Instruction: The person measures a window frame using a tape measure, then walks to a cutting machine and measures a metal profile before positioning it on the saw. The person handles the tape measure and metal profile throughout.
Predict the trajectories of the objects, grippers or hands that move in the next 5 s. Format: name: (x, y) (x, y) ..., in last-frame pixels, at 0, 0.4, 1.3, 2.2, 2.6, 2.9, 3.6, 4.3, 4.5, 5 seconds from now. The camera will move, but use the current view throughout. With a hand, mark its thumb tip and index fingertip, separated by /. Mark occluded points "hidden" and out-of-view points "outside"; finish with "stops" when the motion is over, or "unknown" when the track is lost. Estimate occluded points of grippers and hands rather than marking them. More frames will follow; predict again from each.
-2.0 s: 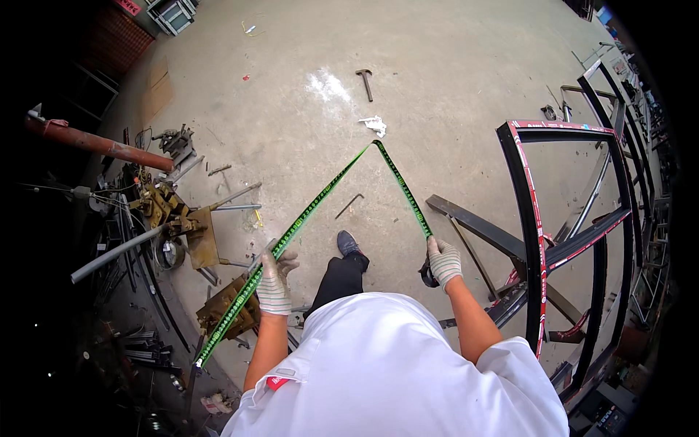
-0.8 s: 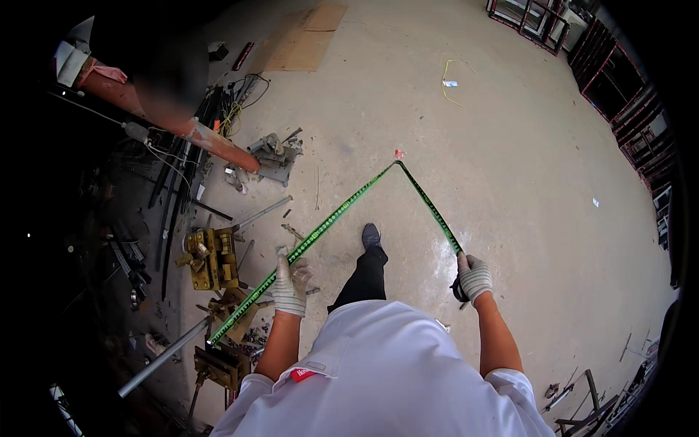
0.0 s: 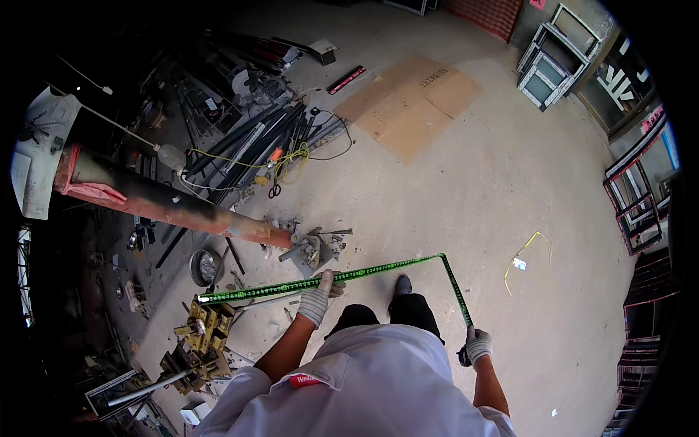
green tape measure with black case: (464, 356) (487, 191) (421, 22) (355, 14) (323, 8) (305, 10) (298, 9) (293, 19) (297, 25) (312, 41)
left hand: (328, 269)/(339, 276) (319, 170)/(330, 177) (262, 66)/(268, 67) (299, 49)/(303, 53) (278, 58)/(285, 59) (296, 47)/(300, 52) (291, 38)/(293, 44) (291, 31)/(292, 33) (284, 47)/(285, 48) (285, 67)/(286, 69)
right hand: (471, 328)/(467, 341) (481, 182)/(487, 194) (414, 36)/(424, 39) (342, 16)/(350, 17) (313, 9)/(320, 10) (296, 12)/(301, 11) (290, 11)/(293, 11) (288, 21)/(290, 20) (293, 25)/(294, 24) (307, 39)/(309, 40)

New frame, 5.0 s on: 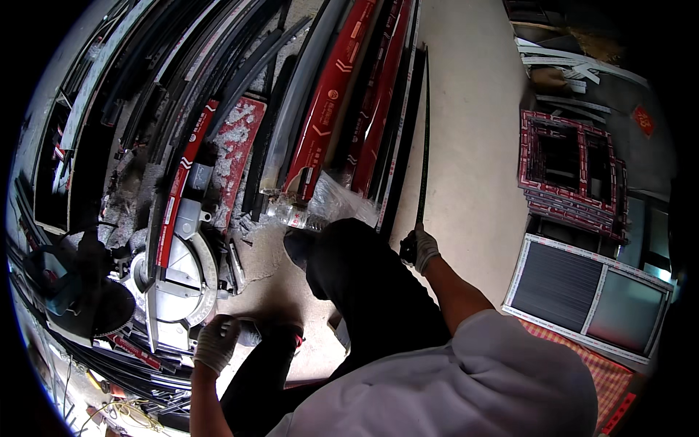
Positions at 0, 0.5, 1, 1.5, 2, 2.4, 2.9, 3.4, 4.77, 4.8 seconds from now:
green tape measure with black case: (408, 250) (379, 255) (370, 263) (365, 264) (357, 262) (361, 263) (366, 262) (370, 260) (376, 265) (377, 265)
left hand: (238, 324)/(235, 324) (216, 330)/(215, 331) (238, 362)/(243, 372) (254, 352)/(259, 362) (251, 364)/(249, 368) (250, 358)/(256, 365) (254, 355)/(260, 363) stops
right hand: (419, 220)/(413, 236) (392, 231)/(382, 241) (380, 239)/(374, 248) (375, 238)/(368, 248) (366, 239)/(359, 248) (371, 238)/(364, 247) (375, 240)/(371, 249) (375, 241)/(367, 243) (385, 244)/(378, 253) (386, 244)/(379, 253)

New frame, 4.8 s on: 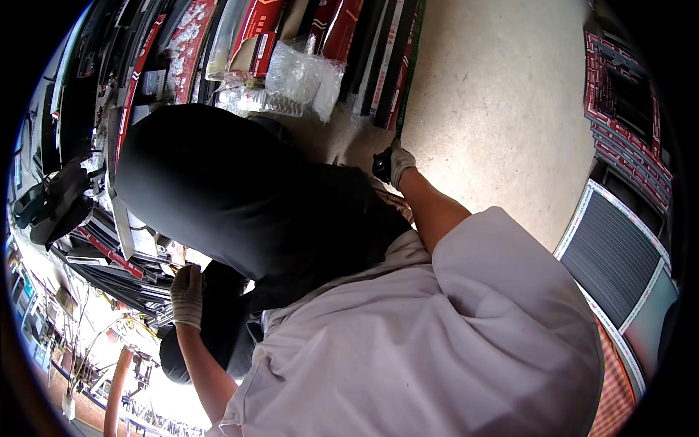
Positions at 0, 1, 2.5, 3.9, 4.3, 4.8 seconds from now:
green tape measure with black case: (382, 165) (389, 152) (379, 165) (391, 143) (390, 99) (217, 72)
left hand: (196, 266)/(201, 269) (201, 262)/(205, 271) (205, 247)/(204, 241) (206, 255)/(207, 256) (172, 282)/(174, 279) (136, 315)/(137, 309)
right hand: (395, 139)/(385, 150) (408, 122)/(397, 133) (391, 133)/(383, 145) (409, 110)/(398, 123) (406, 55)/(393, 76) (138, 63)/(173, 69)

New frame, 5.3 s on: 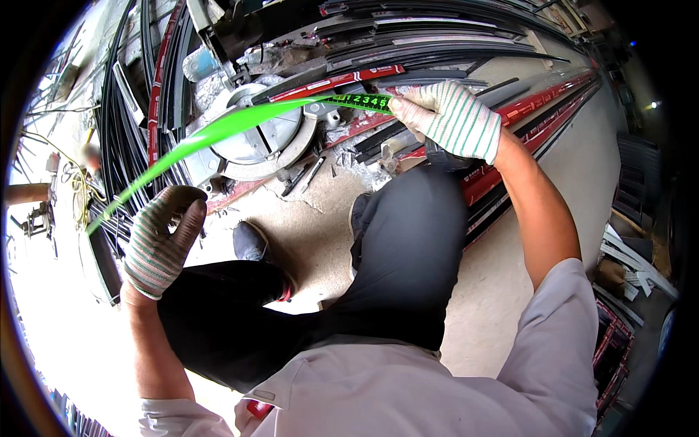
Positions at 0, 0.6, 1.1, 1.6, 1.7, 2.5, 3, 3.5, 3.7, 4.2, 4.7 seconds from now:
green tape measure with black case: (450, 156) (382, 156) (373, 191) (333, 202) (330, 198) (341, 189) (341, 188) (336, 189) (330, 193) (324, 201) (315, 205)
left hand: (204, 207)/(203, 200) (220, 186)/(218, 168) (236, 235)/(236, 240) (240, 245)/(238, 255) (240, 245)/(236, 255) (232, 246)/(229, 258) (231, 247)/(228, 259) (233, 245)/(228, 258) (235, 243)/(230, 255) (238, 240)/(235, 248) (236, 238)/(234, 243)
right hand: (390, 110)/(400, 121) (317, 148)/(342, 151) (332, 201)/(344, 199) (332, 210)/(331, 204) (326, 207)/(322, 196) (340, 191)/(340, 183) (343, 195)/(342, 183) (336, 194)/(337, 187) (326, 199)/(329, 190) (318, 205)/(324, 197) (312, 211)/(313, 196)

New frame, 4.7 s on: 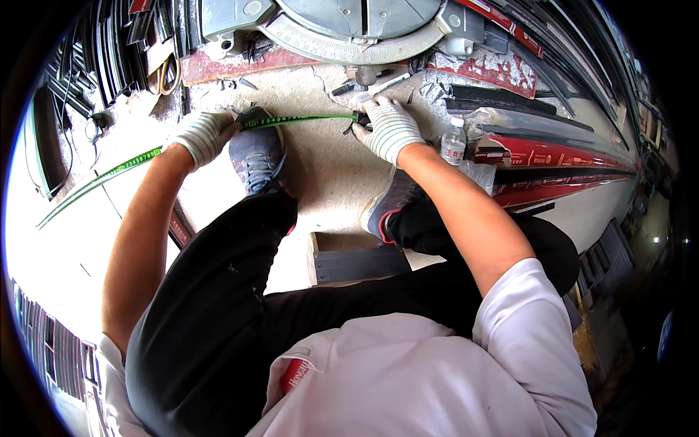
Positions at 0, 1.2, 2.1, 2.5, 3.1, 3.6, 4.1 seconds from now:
black metal profile with red film: hidden (485, 209) (475, 212) (488, 223) (524, 244) (646, 198) hidden
left hand: (237, 126)/(229, 130) (93, 211)/(99, 219) (107, 214)/(113, 222) (104, 189)/(111, 196) (72, 91)/(86, 94) unknown
right hand: (358, 127)/(367, 107) (422, 216)/(419, 219) (423, 218)/(422, 219) (420, 232)/(422, 233) (497, 255)/(494, 248) (609, 255)/(614, 249) (465, 108)/(511, 30)

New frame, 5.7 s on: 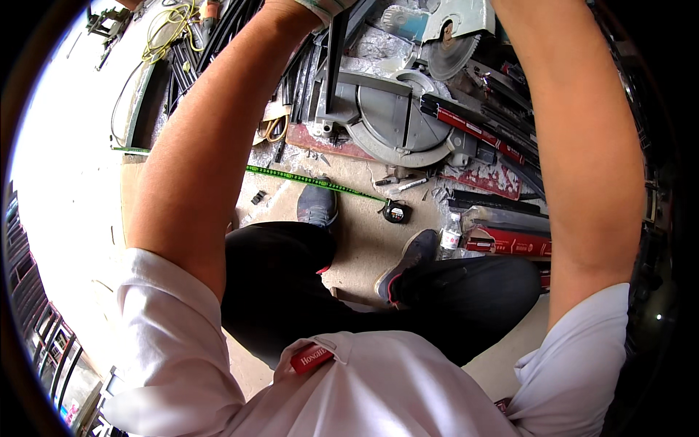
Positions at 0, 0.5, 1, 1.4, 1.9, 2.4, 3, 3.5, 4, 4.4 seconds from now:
black metal profile with red film: (336, 44) (327, 42) outside (425, 131) (402, 143) (362, 135) (355, 124) (329, 126) (293, 115) (288, 118)
black profile with red label strip: (481, 132) (481, 132) (481, 132) (481, 132) (481, 132) (481, 132) (481, 132) (475, 138) (473, 139) (494, 153)
left hand: outside outside outside (279, 100)/(282, 85) (246, 115)/(255, 96) (262, 115)/(269, 107) (272, 109)/(274, 104) (275, 110)/(281, 106) (255, 110)/(253, 102) (236, 106)/(241, 102)

